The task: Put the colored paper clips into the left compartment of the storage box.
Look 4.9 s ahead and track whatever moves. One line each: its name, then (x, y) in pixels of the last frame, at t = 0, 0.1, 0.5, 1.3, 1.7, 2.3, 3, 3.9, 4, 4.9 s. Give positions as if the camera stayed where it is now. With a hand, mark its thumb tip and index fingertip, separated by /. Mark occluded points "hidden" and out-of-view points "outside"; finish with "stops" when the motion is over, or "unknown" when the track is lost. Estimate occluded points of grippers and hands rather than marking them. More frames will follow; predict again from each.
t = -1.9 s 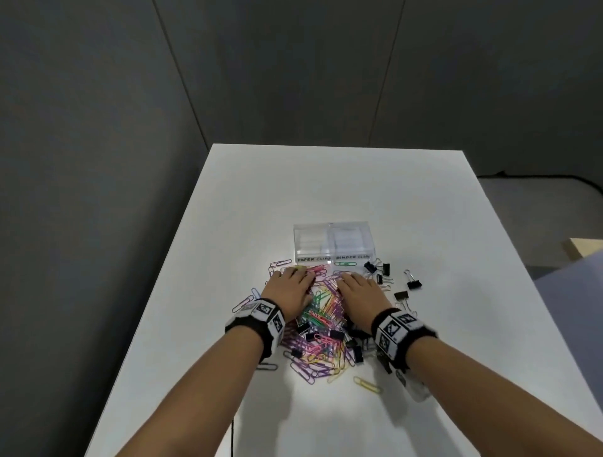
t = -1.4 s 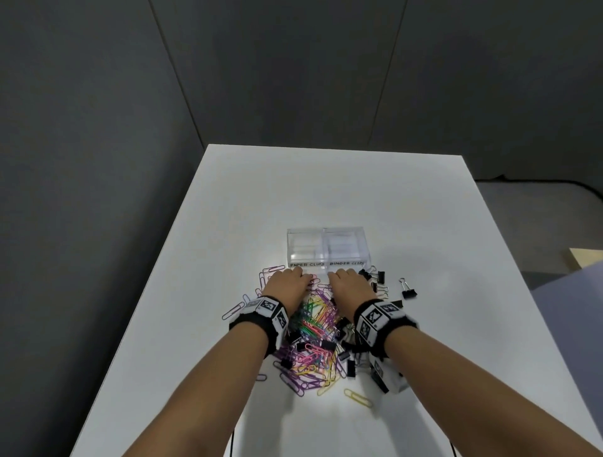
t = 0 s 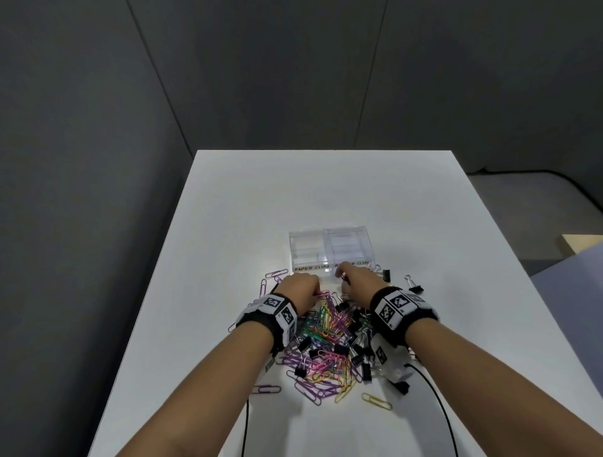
small bunch of pink paper clips: hidden hidden hidden (312, 301) (331, 297) (307, 247) (316, 257) hidden hidden hidden
left hand: (314, 293)/(314, 287) (314, 293)/(318, 285) (293, 289)/(297, 283) (281, 280)/(282, 285) (279, 283)/(277, 289) (279, 231)/(272, 249) (313, 242)/(313, 237) (296, 287)/(294, 273) (300, 287)/(298, 270) (293, 287)/(298, 286)
right hand: (345, 281)/(338, 277) (346, 282)/(336, 280) (326, 286)/(329, 290) (322, 301)/(326, 301) (340, 289)/(336, 292) (314, 230)/(307, 230) (334, 285)/(330, 287) (327, 317)/(317, 310) (327, 312)/(321, 310) (330, 307)/(332, 305)

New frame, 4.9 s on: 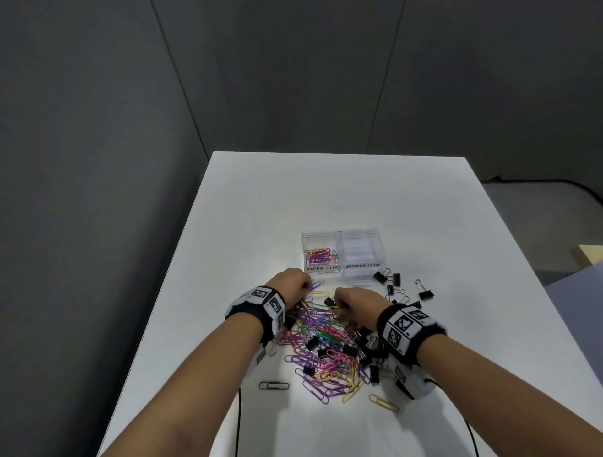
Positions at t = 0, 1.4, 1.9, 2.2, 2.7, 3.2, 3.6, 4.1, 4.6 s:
small bunch of colored paper clips: hidden hidden hidden hidden hidden hidden hidden (303, 268) (330, 236)
small bunch of colored paper clips: hidden hidden hidden (361, 287) hidden hidden hidden (323, 236) hidden
left hand: (303, 287)/(308, 286) (310, 300)/(305, 290) (306, 288)/(305, 279) (320, 302)/(316, 289) (316, 308)/(313, 300) (313, 303)/(314, 298) (308, 303)/(311, 299) (295, 265)/(299, 265) (322, 233)/(324, 233)
right hand: (339, 308)/(341, 306) (345, 309)/(346, 306) (343, 306)/(344, 299) (362, 289)/(359, 282) (371, 278)/(375, 287) (360, 294)/(373, 298) (362, 294)/(370, 299) (326, 237)/(327, 238) (345, 257)/(343, 262)

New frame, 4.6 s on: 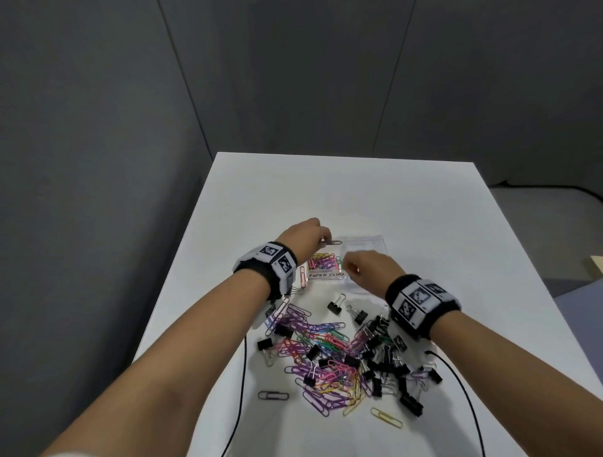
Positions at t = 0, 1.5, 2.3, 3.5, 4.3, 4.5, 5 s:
small bunch of purple paper clips: hidden (326, 309) hidden hidden (346, 302) (340, 308) (344, 315)
left hand: (325, 240)/(328, 239) (288, 283)/(293, 278) (281, 318)/(272, 294) (291, 308)/(290, 307) (311, 301)/(302, 298) (320, 292)/(311, 296) (313, 307)/(306, 305)
right hand: (349, 264)/(347, 270) (329, 309)/(332, 307) (294, 312)/(301, 299) (333, 319)/(336, 316) (347, 301)/(351, 309) (329, 313)/(343, 311) (342, 321)/(347, 315)

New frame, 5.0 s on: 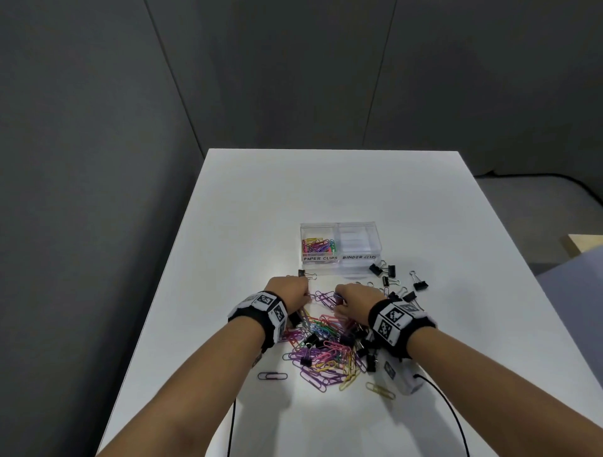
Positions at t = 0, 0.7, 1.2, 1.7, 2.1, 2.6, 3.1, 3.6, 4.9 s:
small bunch of purple paper clips: (337, 299) (319, 236) hidden hidden hidden hidden hidden hidden hidden
small bunch of pink and purple paper clips: hidden (299, 228) (322, 237) hidden hidden hidden hidden hidden hidden
left hand: (308, 293)/(301, 292) (293, 224)/(290, 230) (319, 228)/(322, 229) (300, 266)/(300, 262) (292, 283)/(292, 280) (236, 290)/(245, 282) (261, 306)/(258, 306) (286, 319)/(288, 304) (323, 311)/(328, 293)
right hand: (336, 304)/(341, 299) (334, 230)/(328, 230) (336, 242)/(332, 244) (323, 292)/(328, 288) (334, 304)/(336, 301) (314, 302)/(316, 289) (293, 314)/(297, 302) (322, 310)/(323, 303) (334, 316)/(345, 305)

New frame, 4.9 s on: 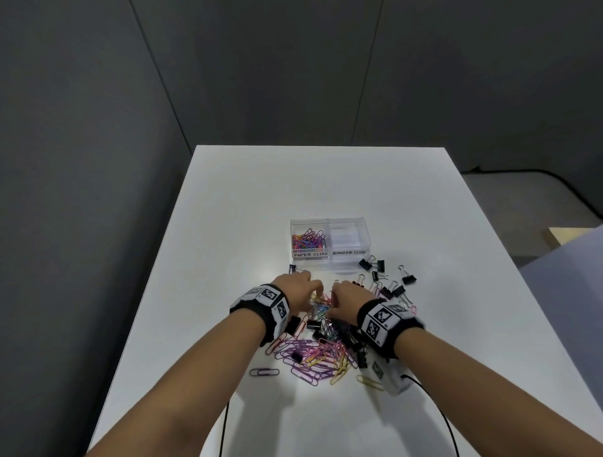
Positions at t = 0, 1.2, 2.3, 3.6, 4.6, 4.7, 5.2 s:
left hand: (313, 307)/(318, 288) (310, 271)/(301, 279) (296, 277)/(301, 273) (300, 268)/(276, 283) (308, 221)/(314, 213) (310, 221)/(316, 217) (317, 243)/(317, 244)
right hand: (325, 311)/(335, 300) (335, 295)/(339, 294) (356, 292)/(355, 297) (354, 290)/(374, 292) (347, 298)/(347, 297) (348, 298)/(346, 296) (345, 286)/(353, 292)

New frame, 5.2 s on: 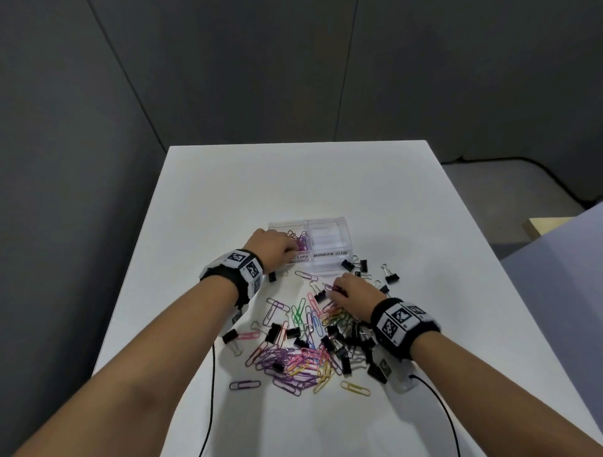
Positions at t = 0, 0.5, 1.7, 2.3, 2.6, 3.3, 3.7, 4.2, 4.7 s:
blue and green paper clips: hidden hidden hidden (310, 316) (311, 309) (291, 283) (259, 245) (278, 238) hidden
pink paper clips: hidden hidden (357, 288) (338, 300) (329, 306) (322, 264) (283, 226) hidden hidden
left hand: (296, 246)/(297, 246) (307, 271)/(311, 267) (307, 296)/(315, 289) (306, 311)/(309, 302) (302, 303)/(303, 300) (284, 281)/(283, 283) (253, 245)/(254, 245) (273, 234)/(275, 235) (315, 291)/(315, 273)
right hand: (326, 289)/(335, 295) (338, 284)/(331, 281) (364, 286)/(353, 285) (338, 307)/(330, 301) (335, 305)/(333, 303) (323, 262)/(326, 268) (288, 226)/(279, 227) (300, 227)/(288, 219) (324, 286)/(325, 283)

